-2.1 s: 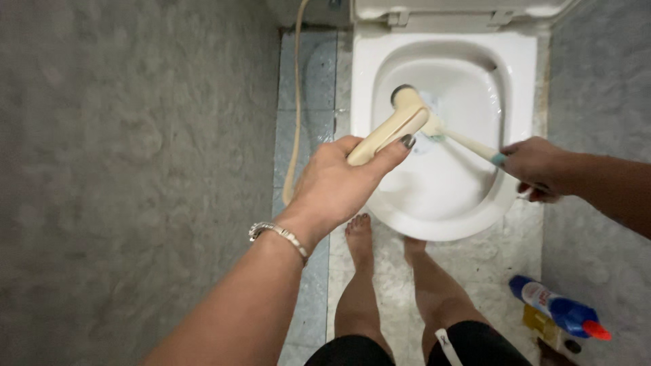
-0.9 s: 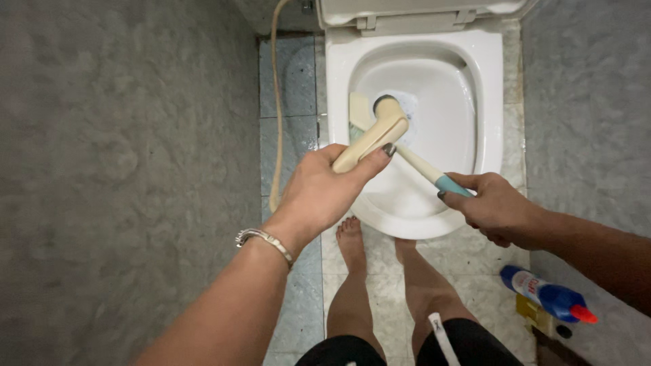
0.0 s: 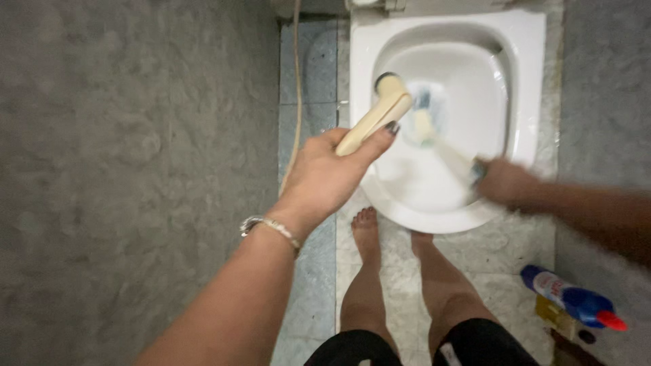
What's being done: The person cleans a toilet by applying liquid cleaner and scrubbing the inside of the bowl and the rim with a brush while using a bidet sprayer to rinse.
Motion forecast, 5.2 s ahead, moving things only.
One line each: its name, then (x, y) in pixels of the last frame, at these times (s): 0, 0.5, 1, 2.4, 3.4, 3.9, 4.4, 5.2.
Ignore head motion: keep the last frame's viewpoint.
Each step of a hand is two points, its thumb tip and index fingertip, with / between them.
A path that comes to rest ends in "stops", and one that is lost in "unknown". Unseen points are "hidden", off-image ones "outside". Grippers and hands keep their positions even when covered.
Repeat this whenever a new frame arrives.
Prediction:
cream bidet sprayer: (377, 115) (398, 96) (403, 100) (380, 110) (379, 110) (378, 107) (370, 118) (360, 123)
cream and teal toilet brush: (453, 158) (532, 221) (496, 212) (458, 203) (511, 64) (514, 76) (494, 94) (514, 197)
left hand: (392, 138)/(369, 149) (410, 114)/(391, 135) (419, 118)/(394, 139) (394, 131)/(373, 146) (390, 132)/(372, 152) (393, 128)/(372, 141) (384, 138)/(364, 156) (369, 145)/(360, 157)
right hand: (470, 187)/(472, 167) (643, 302)/(610, 243) (571, 267)/(553, 227) (517, 264)/(510, 229) (614, 66)/(587, 49) (583, 90)/(569, 68) (569, 103)/(554, 86) (567, 243)/(561, 214)

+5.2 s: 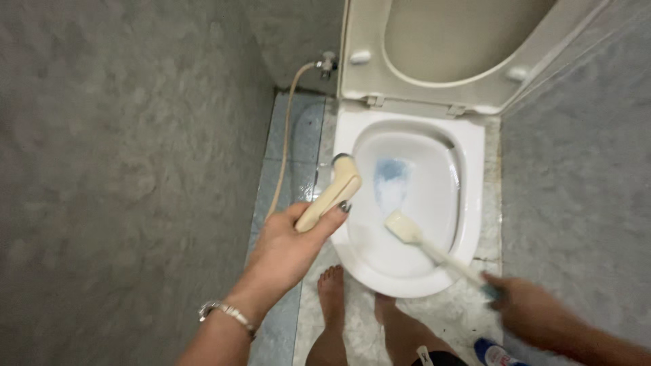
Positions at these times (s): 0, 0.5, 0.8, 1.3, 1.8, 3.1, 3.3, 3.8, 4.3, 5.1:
cream bidet sprayer: (334, 193) (322, 193) (329, 187) (340, 182) (347, 177) (380, 175) (389, 175) (406, 163) (398, 162) (390, 159)
cream and teal toilet brush: (448, 261) (406, 262) (466, 281) (425, 274) (429, 277) (470, 218) (446, 163) (433, 177) (387, 208) (402, 192)
left hand: (343, 212)/(330, 221) (334, 208)/(320, 224) (343, 203)/(323, 216) (353, 197)/(333, 212) (357, 195)/(337, 211) (393, 194)/(369, 203) (404, 192)/(380, 201) (424, 182)/(394, 196) (416, 179)/(390, 191) (410, 176)/(379, 193)
right hand: (490, 302)/(483, 277) (448, 298)/(442, 279) (508, 329)/(500, 304) (452, 297)/(468, 327) (465, 329)/(463, 332) (525, 252)/(526, 247) (492, 193)/(483, 170) (461, 194)/(449, 172) (394, 225)/(398, 212) (416, 209)/(419, 194)

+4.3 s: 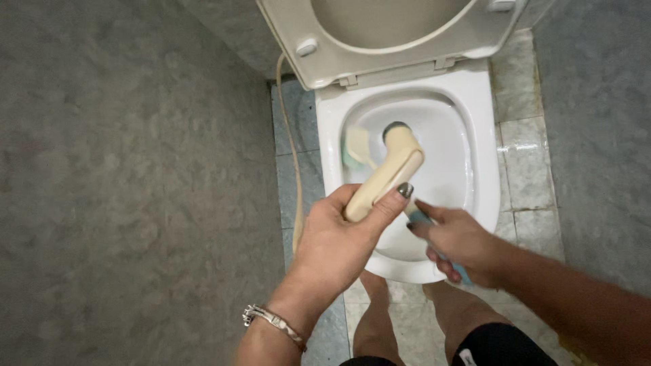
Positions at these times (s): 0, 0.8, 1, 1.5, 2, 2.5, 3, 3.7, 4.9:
cream bidet sprayer: (388, 174) (378, 172) (376, 168) (383, 168) (385, 177) (381, 176) (375, 188) (385, 183) (394, 196)
cream and teal toilet brush: (407, 206) (429, 182) (438, 196) (411, 203) (407, 230) (442, 188) (418, 233) (534, 247) (437, 198)
left hand: (403, 195)/(389, 202) (396, 193)/(377, 205) (391, 185)/(374, 199) (397, 190)/(381, 203) (399, 198)/(380, 208) (396, 197)/(380, 210) (387, 207)/(372, 215) (397, 202)/(382, 207) (406, 222)/(387, 226)
right hand: (414, 225)/(422, 207) (445, 200)/(450, 181) (464, 224)/(464, 208) (419, 220)/(418, 227) (416, 248)/(420, 247) (467, 207)/(466, 185) (455, 267)/(452, 250) (614, 305)/(597, 271) (446, 218)/(444, 193)

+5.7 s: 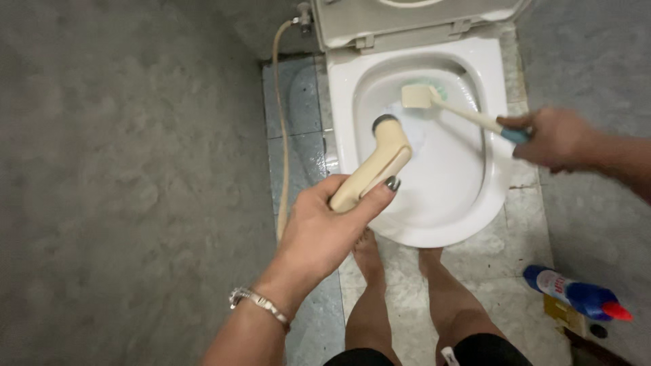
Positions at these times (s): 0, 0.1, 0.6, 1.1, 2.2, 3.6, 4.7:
cream bidet sprayer: (374, 166) (372, 166) (375, 172) (358, 167) (366, 173) (382, 184) (396, 190)
cream and teal toilet brush: (472, 116) (471, 142) (453, 118) (489, 193) (426, 155) (421, 186) (442, 188)
left hand: (392, 189)/(376, 199) (387, 191)/(372, 200) (388, 200)/(371, 206) (371, 191)/(359, 199) (378, 202)/(361, 201) (401, 211)/(366, 229) (411, 222)/(377, 216)
right hand: (518, 157)/(505, 125) (511, 183)/(501, 149) (489, 142)/(485, 120) (550, 233)/(544, 208) (437, 173)/(445, 181) (436, 209)/(435, 210) (460, 204)/(464, 214)

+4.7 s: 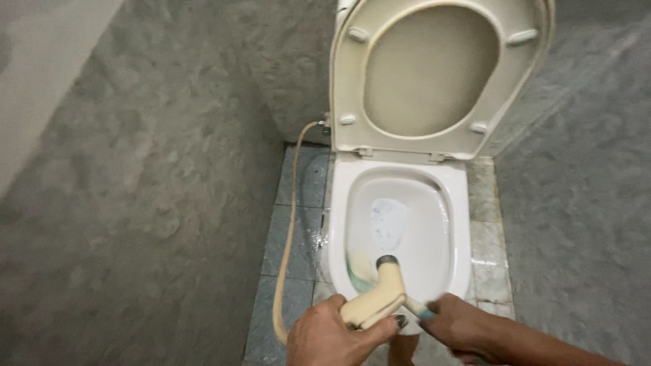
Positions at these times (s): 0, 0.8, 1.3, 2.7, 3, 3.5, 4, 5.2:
cream bidet sprayer: (378, 296) (363, 296) (362, 298) (351, 288) (353, 287) (350, 277) (344, 274) (350, 265)
cream and teal toilet brush: (410, 302) (400, 282) (413, 281) (403, 273) (391, 223) (401, 230) (440, 292) (472, 224)
left hand: (391, 327)/(358, 318) (377, 330)/(343, 322) (381, 330)/(348, 331) (366, 319)/(343, 317) (368, 318)/(340, 315) (368, 305)/(343, 308) (361, 301)/(339, 306) (369, 290)/(346, 298)
right hand: (426, 319)/(429, 330) (414, 292)/(422, 315) (428, 291)/(435, 302) (410, 276)/(411, 294) (407, 221)/(401, 235) (423, 236)/(413, 255) (477, 312)/(476, 307) (531, 244)/(505, 225)

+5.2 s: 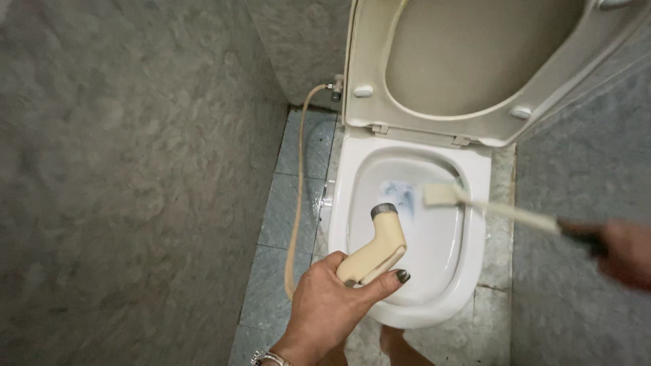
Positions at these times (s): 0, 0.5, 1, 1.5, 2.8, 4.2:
cream and teal toilet brush: (506, 210) (442, 170) (493, 224) (438, 208) (479, 177) (440, 175)
left hand: (400, 280)/(369, 284) (405, 281)/(373, 283) (404, 282)/(374, 280) (405, 282)/(376, 277) (413, 283)/(380, 281) (413, 287)/(376, 285)
right hand: (575, 238)/(545, 215) (520, 183)/(480, 172) (546, 262)/(536, 242) (514, 226)/(479, 212) (543, 219)/(534, 199) (500, 211)/(486, 190)

